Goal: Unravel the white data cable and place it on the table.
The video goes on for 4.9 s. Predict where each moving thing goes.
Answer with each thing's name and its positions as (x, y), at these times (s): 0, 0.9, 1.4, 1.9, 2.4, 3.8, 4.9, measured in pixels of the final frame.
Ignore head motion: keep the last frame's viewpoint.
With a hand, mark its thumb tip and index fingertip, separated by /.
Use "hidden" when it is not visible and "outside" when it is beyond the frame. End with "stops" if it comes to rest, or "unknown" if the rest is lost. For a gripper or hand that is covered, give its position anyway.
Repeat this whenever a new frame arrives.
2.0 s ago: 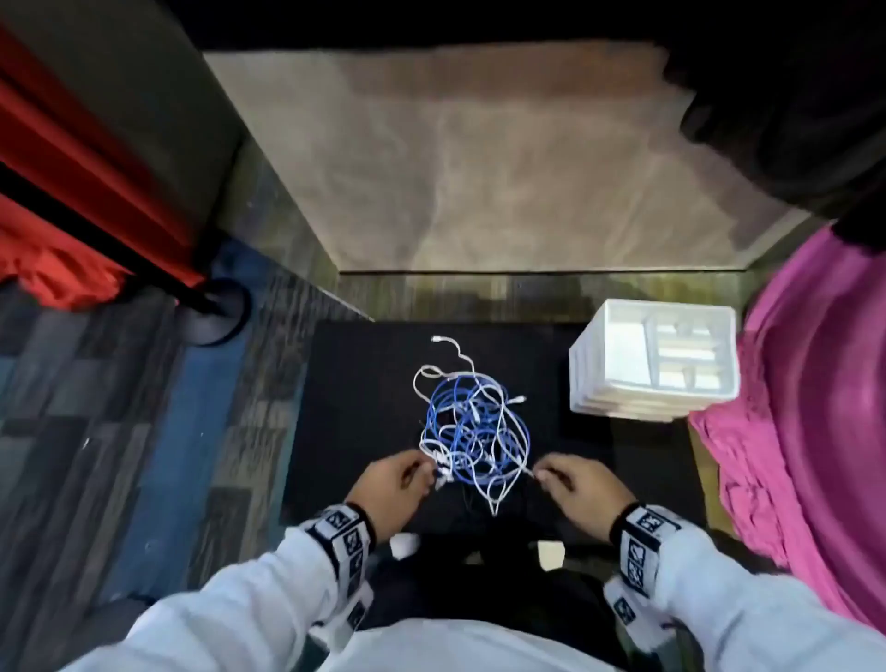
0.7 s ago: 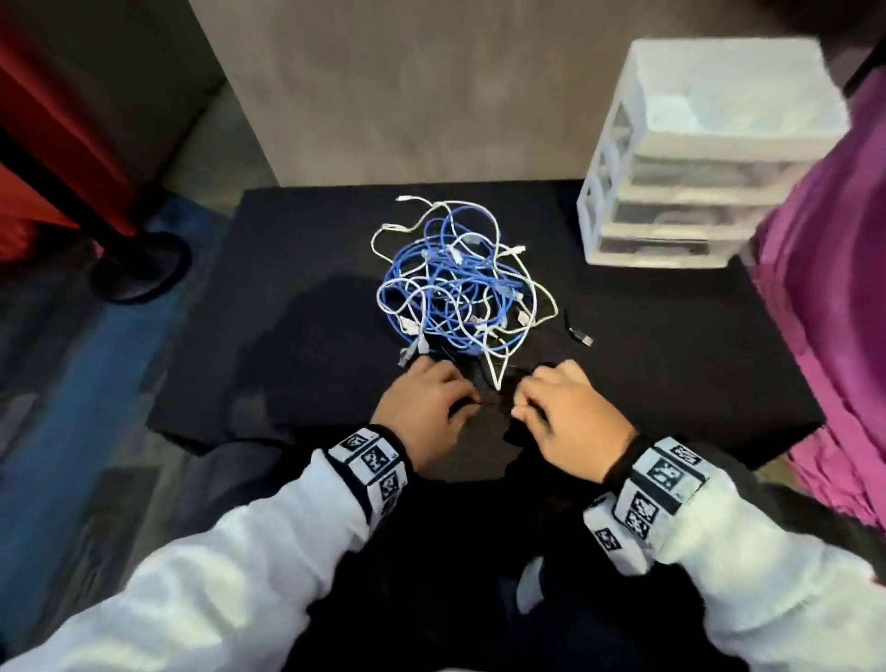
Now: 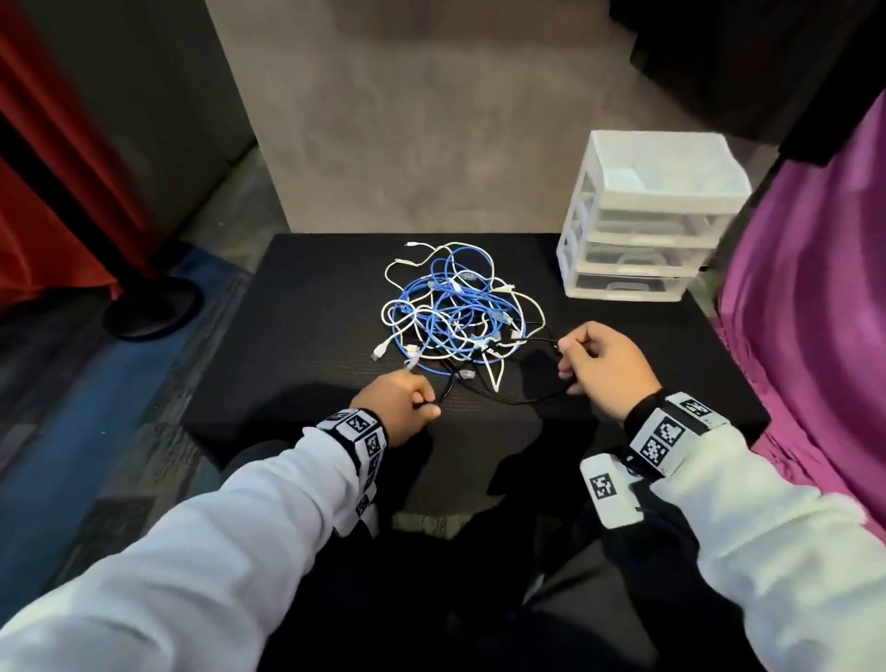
white data cable: (401, 321) (403, 316) (406, 313) (431, 221) (454, 262) (366, 124) (351, 247)
black data cable: (498, 396) (464, 347) stops
left hand: (439, 411)/(429, 405) (407, 345)/(395, 346) (411, 348)/(401, 349) (409, 194)/(397, 232) (422, 272)/(428, 283) (318, 114)/(325, 149) (371, 337)/(371, 330)
right hand: (568, 343)/(563, 353) (478, 364)/(463, 353) (448, 345)/(456, 349) (454, 267)/(466, 288) (492, 259)/(499, 287) (509, 271)/(504, 279) (497, 400)/(508, 393)

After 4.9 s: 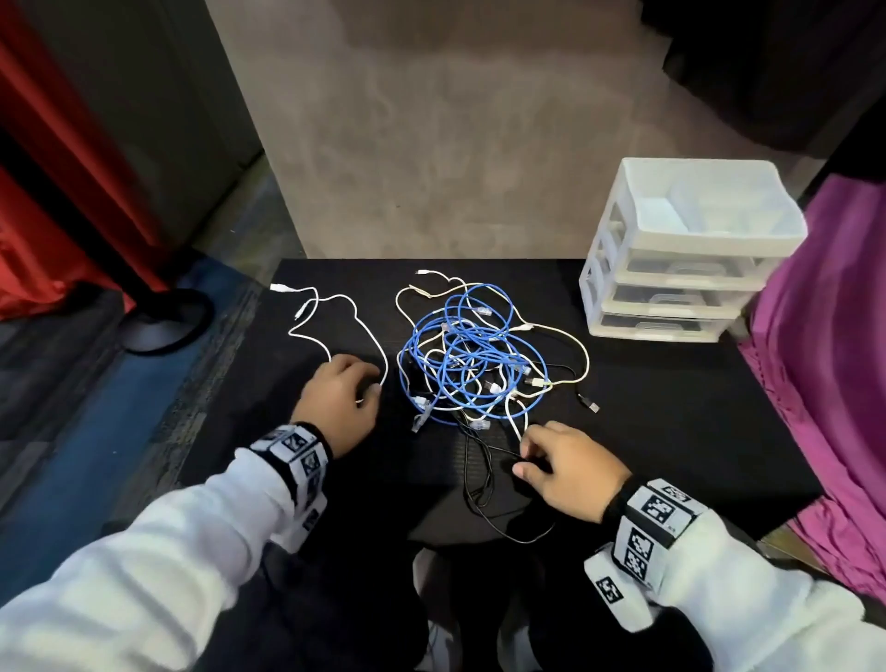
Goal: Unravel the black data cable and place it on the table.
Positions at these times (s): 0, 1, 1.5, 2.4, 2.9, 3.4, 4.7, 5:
black data cable: hidden (511, 423) (577, 247) (577, 216) (533, 249) (387, 185) (331, 343) (338, 340)
black data cable: (480, 482) (480, 482) (480, 482) (480, 482) (480, 482) (480, 482) (481, 456) (518, 448)
left hand: (378, 391)/(378, 379) (476, 423)/(468, 434) (437, 344)/(430, 354) (498, 364)/(501, 377) (424, 197)/(452, 182) (356, 183)/(379, 209) (340, 382)/(335, 360) (364, 357)/(371, 343)
right hand: (515, 466)/(526, 458) (504, 443)/(515, 444) (631, 209)/(615, 249) (636, 165)/(615, 191) (595, 231)/(567, 252) (525, 270)/(517, 250) (485, 482)/(490, 473) (535, 461)/(528, 456)

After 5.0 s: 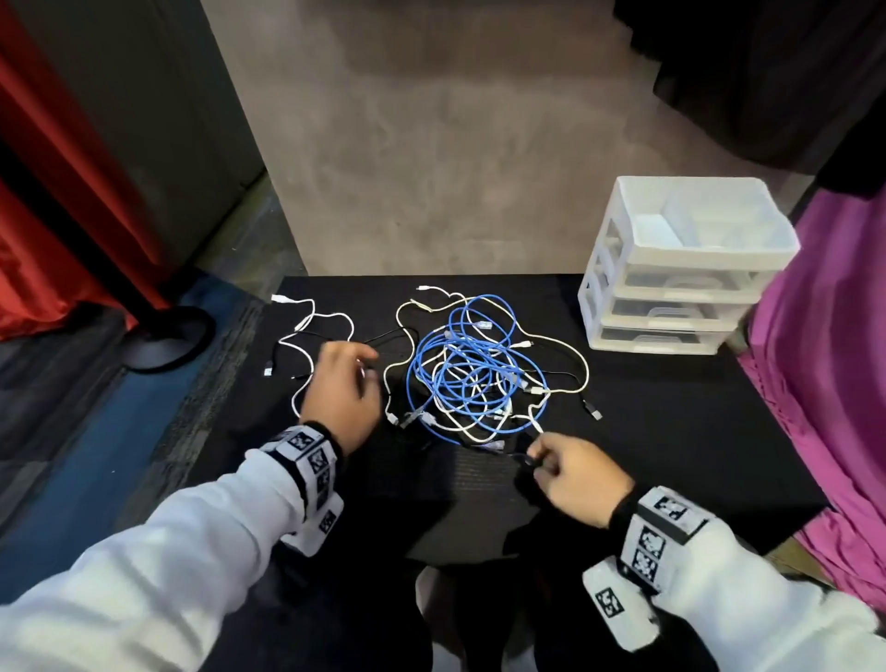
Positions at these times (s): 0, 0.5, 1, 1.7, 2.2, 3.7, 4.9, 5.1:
black data cable: (523, 460) (545, 274) (563, 263) (594, 280) (555, 267) (428, 260) (469, 233) (438, 200)
tangled blue cables: (473, 371) (480, 349) (506, 380) stops
left hand: (368, 372)/(375, 357) (475, 393)/(477, 388) (525, 376)/(515, 330) (559, 394)/(568, 429) (427, 231)/(451, 259) (373, 244)/(388, 270) (403, 298)/(419, 335) (346, 286)/(374, 280)
right hand: (540, 474)/(532, 469) (601, 255)/(586, 254) (616, 234)/(601, 221) (652, 242)/(640, 236) (662, 298)/(664, 303) (553, 323)/(553, 344) (594, 177)/(589, 175) (598, 173)/(576, 184)

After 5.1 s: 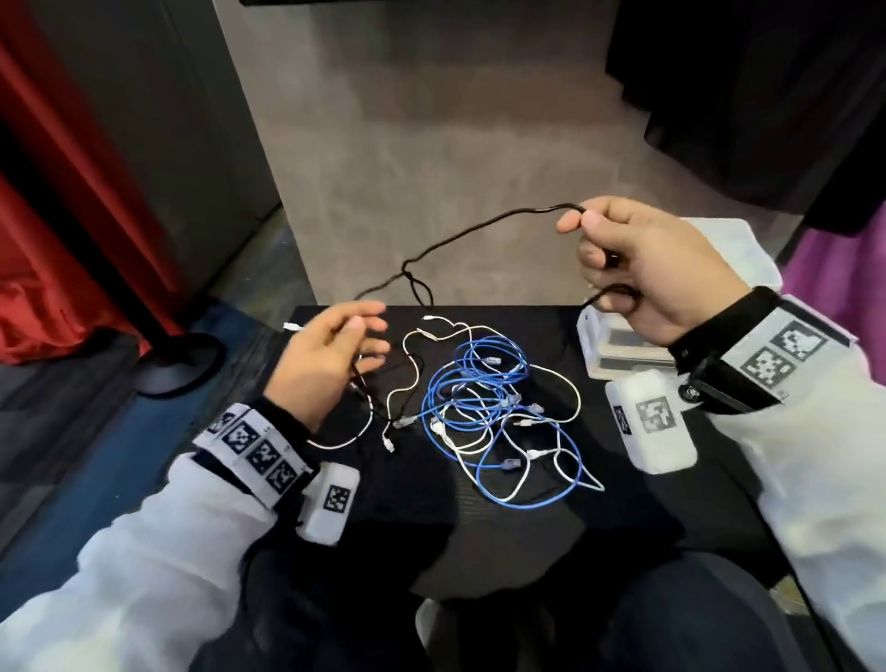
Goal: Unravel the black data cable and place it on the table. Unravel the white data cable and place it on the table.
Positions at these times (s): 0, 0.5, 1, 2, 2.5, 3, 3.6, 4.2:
black data cable: (443, 244) (476, 269) (527, 282) (524, 278) (317, 106) (390, 358) (383, 349) (383, 349)
white data cable: (526, 468) (526, 468) (526, 468) (526, 468) (526, 468) (526, 468) (529, 465) (566, 373)
tangled blue cables: (485, 407) (485, 407) (485, 407) (485, 407) (485, 407) (485, 407) (485, 407) (528, 385)
left hand: (358, 317)/(384, 312) (323, 321)/(319, 288) (452, 342)/(470, 359) (482, 320)/(491, 340) outside/(327, 19) (370, 373)/(380, 382) (438, 411)/(445, 412) (509, 410)/(524, 405)
right hand: (585, 221)/(565, 230) (619, 221)/(595, 240) (653, 180)/(632, 200) (536, 242)/(532, 258) (519, 338)/(512, 355) (534, 409)/(542, 427) (554, 475)/(567, 468) (621, 339)/(620, 344)

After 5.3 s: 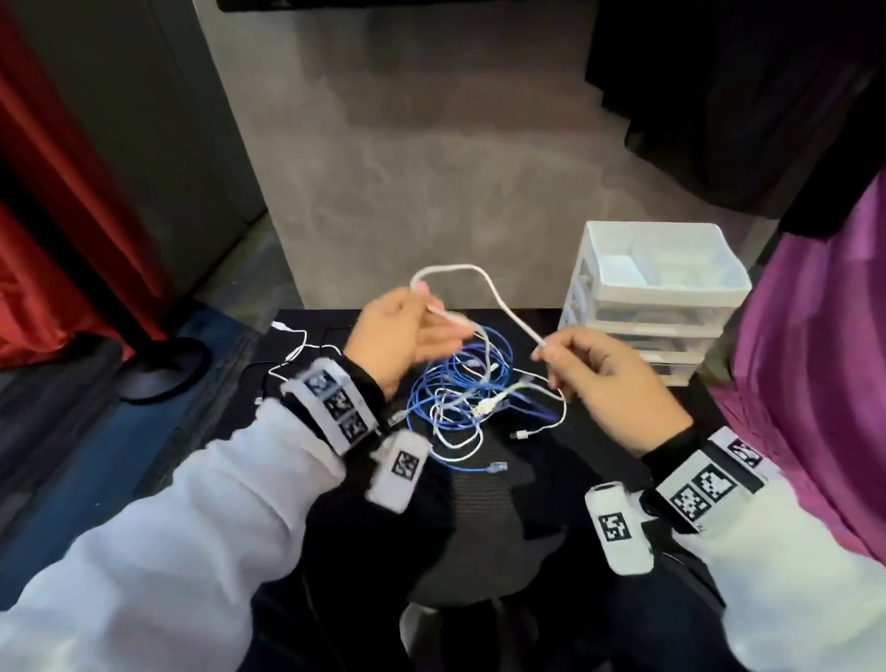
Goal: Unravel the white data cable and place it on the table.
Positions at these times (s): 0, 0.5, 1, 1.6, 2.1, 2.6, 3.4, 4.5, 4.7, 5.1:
white data cable: (471, 270) (478, 268) (446, 283) (359, 281) (308, 270) (316, 385) (288, 404) stops
white data cable: (457, 432) (457, 432) (457, 432) (463, 436) (465, 439) (475, 438) (504, 389) (463, 291) (465, 272) (423, 172)
tangled blue cables: (464, 391) (464, 391) (464, 391) (464, 391) (464, 391) (464, 391) (481, 406) (495, 427) (495, 427) (471, 419)
left hand: (422, 285)/(440, 308) (483, 310)/(479, 318) (466, 322)/(491, 340) (339, 263)/(359, 284) (324, 301)/(329, 304) (360, 397)/(354, 377) (463, 446)/(462, 436) (487, 389)/(482, 378) (488, 345)/(497, 359) (419, 196)/(441, 244)
right hand: (548, 349)/(535, 356) (512, 345)/(497, 365) (482, 322)/(456, 316) (467, 470)/(482, 479) (494, 472)/(498, 479) (507, 476)/(507, 476) (554, 364)/(553, 369) (493, 319)/(489, 346) (491, 316)/(476, 331) (478, 391)/(479, 399)

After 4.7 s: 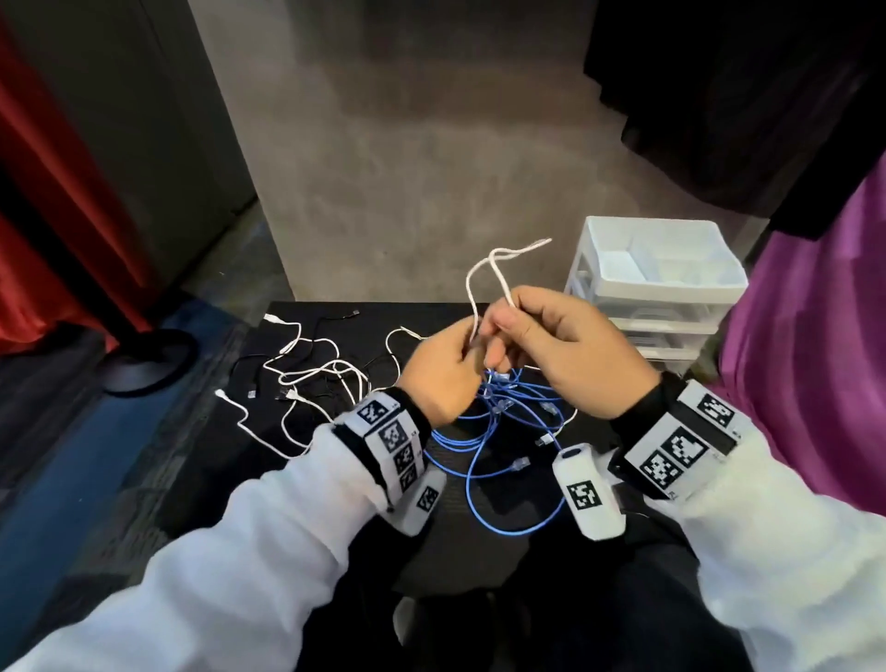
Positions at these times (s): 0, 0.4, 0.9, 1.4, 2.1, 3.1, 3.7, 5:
white data cable: (493, 266) (448, 160) (418, 296) (381, 292) (391, 380) stops
off-white data cable: (411, 333) (411, 333) (411, 333) (411, 333) (428, 334) (490, 368) (463, 342) (323, 121)
tangled blue cables: (501, 423) (475, 416) (493, 421) stops
left hand: (493, 340)/(501, 355) (428, 187)/(451, 236) (471, 360)/(451, 364) (368, 306)/(354, 314) (493, 470)/(498, 464) (496, 373)/(476, 407) (381, 395)/(366, 352) (353, 115)/(364, 110)
right hand: (499, 311)/(484, 327) (479, 387)/(481, 395) (488, 337)/(477, 354) (505, 394)/(499, 407) (562, 442)/(568, 438) (502, 393)/(545, 398) (542, 286)/(523, 294) (520, 448)/(526, 430)

